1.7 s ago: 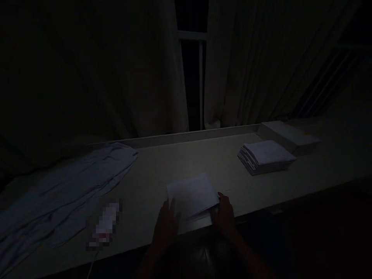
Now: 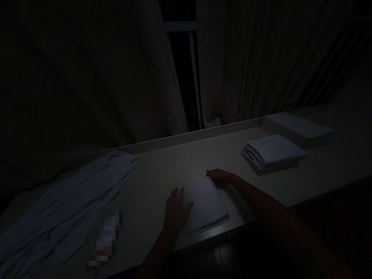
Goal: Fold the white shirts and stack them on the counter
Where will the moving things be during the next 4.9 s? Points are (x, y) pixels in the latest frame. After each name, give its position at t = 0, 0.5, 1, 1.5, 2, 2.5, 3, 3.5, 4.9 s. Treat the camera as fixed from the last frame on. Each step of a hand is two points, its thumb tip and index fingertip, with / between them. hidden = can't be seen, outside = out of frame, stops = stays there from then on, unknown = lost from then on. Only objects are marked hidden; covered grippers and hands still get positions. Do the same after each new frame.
folded white shirt: (200, 207) (200, 207) (198, 208) (196, 208) (193, 211) (197, 208) (201, 208) stops
left hand: (190, 202)/(183, 189) (191, 203)/(184, 189) (192, 203)/(184, 189) (194, 217)/(189, 198) (180, 219)/(175, 202) (187, 202)/(182, 190) stops
right hand: (208, 170)/(210, 179) (203, 171)/(208, 174) (202, 205)/(207, 187) (212, 204)/(212, 188) (204, 212)/(203, 196) (190, 202)/(190, 189) (209, 172)/(211, 178) (208, 173)/(211, 178) (213, 189)/(219, 195)

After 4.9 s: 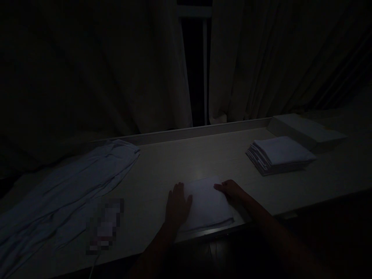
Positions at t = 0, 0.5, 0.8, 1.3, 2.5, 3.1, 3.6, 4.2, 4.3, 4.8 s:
folded white shirt: (203, 204) (203, 204) (202, 204) (201, 205) (200, 210) (197, 199) (199, 196) stops
left hand: (190, 197)/(183, 184) (190, 196)/(183, 184) (190, 197)/(183, 184) (192, 199)/(185, 184) (169, 216)/(170, 209) (173, 189)/(167, 183) (195, 219)/(196, 199) stops
right hand: (216, 186)/(221, 192) (218, 197)/(226, 203) (220, 200)/(225, 207) (224, 210)/(225, 208) (236, 209)/(230, 203) (223, 181)/(223, 181) (226, 207)/(225, 203) (226, 202)/(224, 196) stops

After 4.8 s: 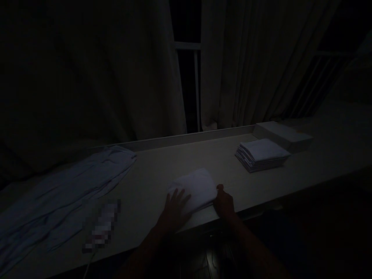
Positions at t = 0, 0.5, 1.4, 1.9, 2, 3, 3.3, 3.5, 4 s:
folded white shirt: (193, 191) (193, 192) (193, 190) (192, 191) (190, 192) (193, 202) (191, 203) stops
left hand: (190, 214)/(191, 196) (190, 214)/(190, 196) (184, 208)/(186, 195) (199, 196)/(195, 183) (198, 198)/(193, 184) (194, 199)/(183, 188) (193, 199)/(180, 189) (193, 199)/(180, 189) (190, 202)/(182, 190)
right hand: (219, 197)/(218, 190) (226, 196)/(225, 193) (215, 202)/(218, 189) (200, 184)/(201, 174) (198, 188)/(199, 176) (199, 201)/(201, 187) (197, 195)/(201, 183) (193, 188)/(201, 178) (193, 189)/(200, 177)

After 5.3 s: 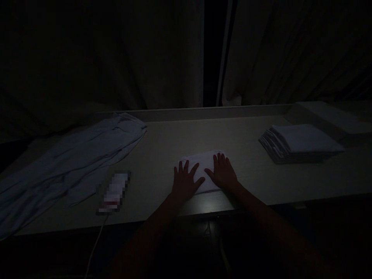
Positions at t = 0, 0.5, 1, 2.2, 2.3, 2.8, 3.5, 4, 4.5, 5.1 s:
folded white shirt: (203, 171) (203, 173) (203, 176) (201, 185) (201, 183) (203, 181) (205, 180) (207, 181) (208, 180) (207, 183)
left hand: (203, 179)/(197, 164) (219, 184)/(208, 167) (199, 182)/(190, 168) (200, 180)/(192, 167) (200, 180)/(192, 167) (201, 180)/(191, 167) (201, 180)/(192, 167) (201, 179)/(192, 167) (201, 180)/(192, 167) (207, 180)/(206, 168)
right hand: (206, 170)/(215, 156) (207, 172)/(210, 157) (205, 174)/(209, 159) (204, 165)/(217, 156) (205, 164)/(216, 156) (214, 175)/(225, 165) (222, 183)/(229, 169) (247, 192)/(241, 183) (238, 194)/(235, 186) (246, 189)/(239, 187)

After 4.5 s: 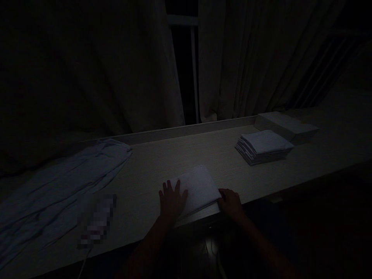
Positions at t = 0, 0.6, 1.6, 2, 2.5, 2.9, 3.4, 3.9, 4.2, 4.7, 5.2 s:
left hand: (186, 191)/(178, 181) (191, 190)/(190, 179) (216, 197)/(215, 181) unknown
right hand: (220, 198)/(217, 191) (226, 192)/(221, 191) (223, 192)/(222, 189) (221, 197)/(220, 190) (222, 196)/(220, 191) (220, 196)/(219, 194) (219, 198)/(216, 187) (221, 204)/(218, 192) (222, 204)/(217, 192) (215, 193)/(214, 190) (216, 186)/(212, 180)

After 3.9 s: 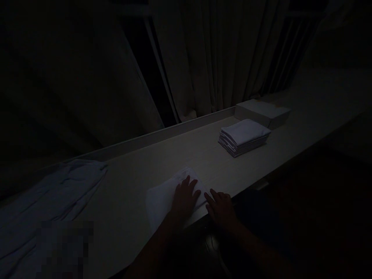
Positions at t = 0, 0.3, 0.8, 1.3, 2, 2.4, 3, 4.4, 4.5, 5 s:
folded white shirt: (176, 198) (175, 198) (175, 197) (175, 198) (177, 199) (175, 201) (172, 206) (175, 205) (175, 205) (173, 208)
left hand: (200, 191)/(197, 180) (203, 185)/(196, 172) (199, 183)/(194, 171) (197, 183)/(192, 172) (195, 186)/(193, 173) (169, 205)/(157, 197) (163, 207)/(150, 203) (141, 199)/(140, 201) unknown
right hand: (209, 205)/(205, 194) (209, 206)/(204, 194) (201, 196)/(201, 193) (202, 188)/(198, 182) (194, 186)/(194, 174) (196, 187)/(193, 176) (170, 191)/(173, 177) unknown

